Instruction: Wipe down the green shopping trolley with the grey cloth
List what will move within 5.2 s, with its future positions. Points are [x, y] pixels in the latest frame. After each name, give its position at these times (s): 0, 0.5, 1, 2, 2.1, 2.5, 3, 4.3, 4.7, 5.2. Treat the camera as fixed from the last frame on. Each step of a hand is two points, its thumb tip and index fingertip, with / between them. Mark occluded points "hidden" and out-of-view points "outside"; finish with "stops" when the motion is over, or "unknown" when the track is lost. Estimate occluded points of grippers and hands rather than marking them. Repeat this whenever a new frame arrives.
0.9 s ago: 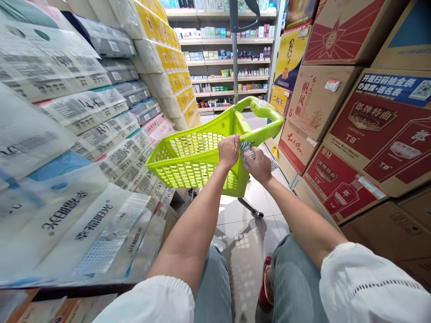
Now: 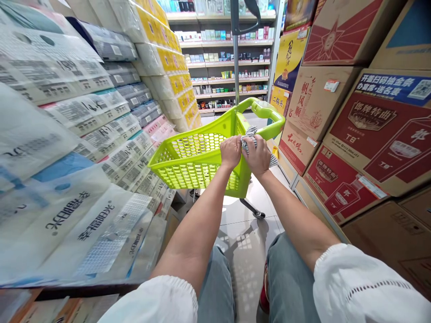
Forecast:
green shopping trolley: [210, 157] [210, 157] [209, 157] [200, 153] [199, 154] [202, 155] [200, 155] [192, 157] [189, 157] [194, 156]
grey striped cloth: [250, 140] [252, 140] [268, 131] [251, 140] [248, 141] [256, 135] [262, 131] [257, 139] [248, 141] [245, 144]
left hand: [241, 137]/[242, 143] [240, 136]/[240, 144] [240, 137]/[241, 146] [227, 141]/[230, 149] [231, 138]/[232, 137] [246, 131]/[248, 141] [244, 132]/[245, 143] [235, 137]/[235, 150] [224, 139]/[227, 151] [234, 132]/[238, 146]
right hand: [244, 148]/[246, 137] [246, 152]/[247, 141] [262, 136]/[264, 126] [246, 145]/[248, 133] [242, 146]/[244, 135] [253, 138]/[253, 128] [258, 131]/[262, 122] [255, 137]/[255, 128] [245, 147]/[244, 133] [245, 142]/[240, 130]

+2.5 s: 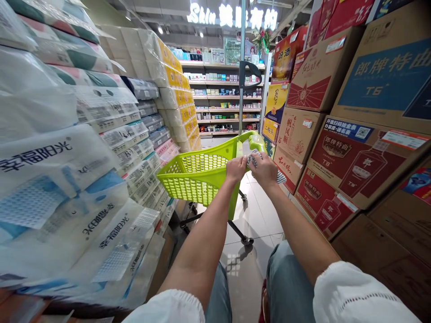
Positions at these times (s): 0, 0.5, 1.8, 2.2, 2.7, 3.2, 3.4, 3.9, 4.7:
green shopping trolley: [212, 174] [211, 174] [206, 175] [203, 175] [207, 175] [205, 173] [205, 174] [204, 174] [219, 183]
grey striped cloth: [254, 160] [258, 157] [255, 163] [248, 164] [246, 166] [241, 168] [246, 165] [242, 164] [229, 170]
left hand: [246, 157]/[247, 164] [245, 157]/[245, 165] [238, 161]/[238, 171] [231, 163]/[232, 171] [239, 158]/[240, 167] [233, 160]/[235, 170] [233, 159]/[234, 171] [234, 160]/[233, 171] [216, 160]/[214, 171]
right hand: [251, 162]/[251, 155] [255, 157]/[258, 151] [253, 161]/[253, 155] [247, 169]/[245, 159] [246, 165]/[242, 157] [240, 168]/[236, 159] [248, 162]/[243, 155] [243, 165]/[238, 157] [226, 169]/[224, 158]

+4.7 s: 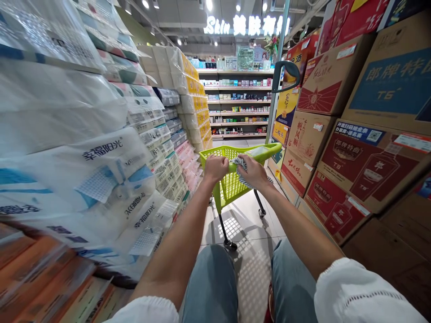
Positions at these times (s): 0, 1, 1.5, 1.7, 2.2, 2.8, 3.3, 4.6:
grey striped cloth: [242, 166] [243, 164] [238, 164] [242, 158] [237, 160] [240, 151] [232, 155] [245, 157]
right hand: [239, 165]/[238, 156] [241, 165]/[239, 155] [235, 165]/[233, 157] [244, 160]/[243, 153] [238, 161]/[237, 154] [239, 155]/[240, 153] [233, 155]/[232, 151] [243, 155]/[242, 151]

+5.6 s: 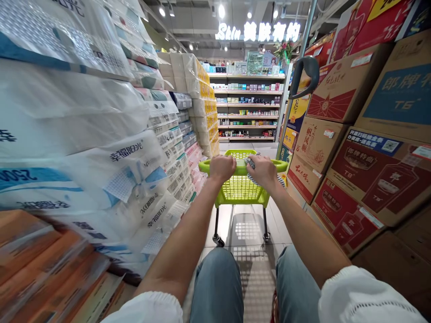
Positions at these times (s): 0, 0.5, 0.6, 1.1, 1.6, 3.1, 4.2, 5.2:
green shopping trolley: [240, 182] [246, 181] [246, 181] [245, 180] [247, 179] [245, 182] [247, 181] [263, 176]
grey striped cloth: [251, 164] [270, 165] [265, 163] [271, 163] [269, 163] [272, 161] [267, 171] [252, 173]
left hand: [236, 158]/[231, 164] [247, 158]/[243, 164] [248, 158]/[244, 164] [246, 157]/[243, 163] [247, 157]/[243, 162] [261, 159]/[256, 169] [249, 161]/[245, 168] [249, 162]/[245, 169]
right hand: [248, 163]/[248, 157] [271, 162]/[271, 158] [264, 162]/[265, 159] [271, 163]/[271, 157] [270, 162]/[269, 157] [274, 158]/[271, 156] [267, 163]/[260, 161] [255, 169]/[254, 162]

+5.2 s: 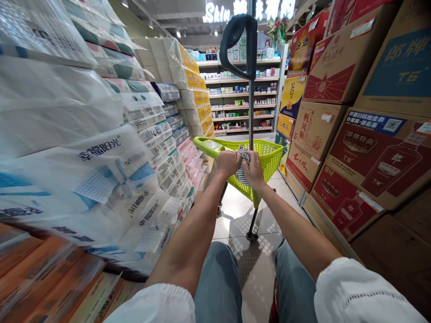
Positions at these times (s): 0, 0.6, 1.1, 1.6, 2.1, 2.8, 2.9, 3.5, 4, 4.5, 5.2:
green shopping trolley: [256, 167] [255, 166] [256, 167] [260, 167] [267, 169] [272, 164] [271, 163] [266, 167] [262, 167] stops
grey striped cloth: [243, 164] [242, 163] [246, 161] [243, 156] [249, 168] [247, 159] [247, 157] [239, 126] [238, 105] [238, 146] [239, 163]
left hand: [240, 154]/[237, 161] [237, 153]/[235, 162] [234, 154]/[233, 162] [236, 152]/[233, 158] [239, 151]/[237, 157] [238, 138]/[240, 142] [237, 133]/[241, 136] [232, 134]/[236, 136] [229, 107]/[234, 116] [230, 130]/[234, 134] [230, 150]/[232, 147]
right hand: [247, 161]/[245, 153] [242, 163]/[242, 155] [247, 165]/[245, 157] [242, 162]/[240, 154] [248, 174]/[248, 169] [248, 150]/[250, 143] [245, 146]/[245, 142] [241, 112]/[242, 110] [235, 83]/[237, 81] [235, 131]/[236, 129] [234, 153]/[233, 150]

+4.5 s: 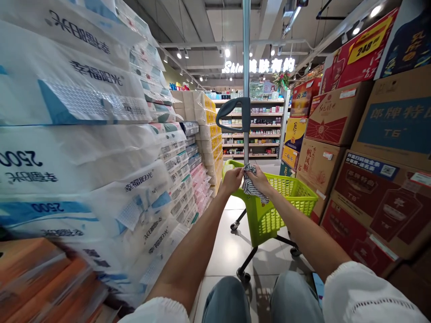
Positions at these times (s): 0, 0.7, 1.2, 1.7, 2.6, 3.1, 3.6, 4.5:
green shopping trolley: [271, 205] [268, 203] [268, 200] [268, 199] [268, 200] [268, 200] [261, 199] [260, 200]
grey striped cloth: [250, 182] [250, 197] [246, 195] [246, 194] [251, 197] [246, 194] [250, 208] [239, 196]
left hand: [244, 169]/[247, 171] [242, 184]/[243, 181] [243, 186]/[243, 184] [243, 188]/[242, 191] [239, 187]/[240, 184] [236, 198]/[242, 198] [234, 196]/[239, 197] [234, 199]/[234, 197]
right hand: [248, 170]/[248, 166] [245, 188]/[245, 184] [245, 190]/[244, 184] [245, 193]/[246, 186] [251, 193]/[251, 187] [246, 201]/[243, 194] [244, 213]/[239, 210] [235, 200]/[231, 194]

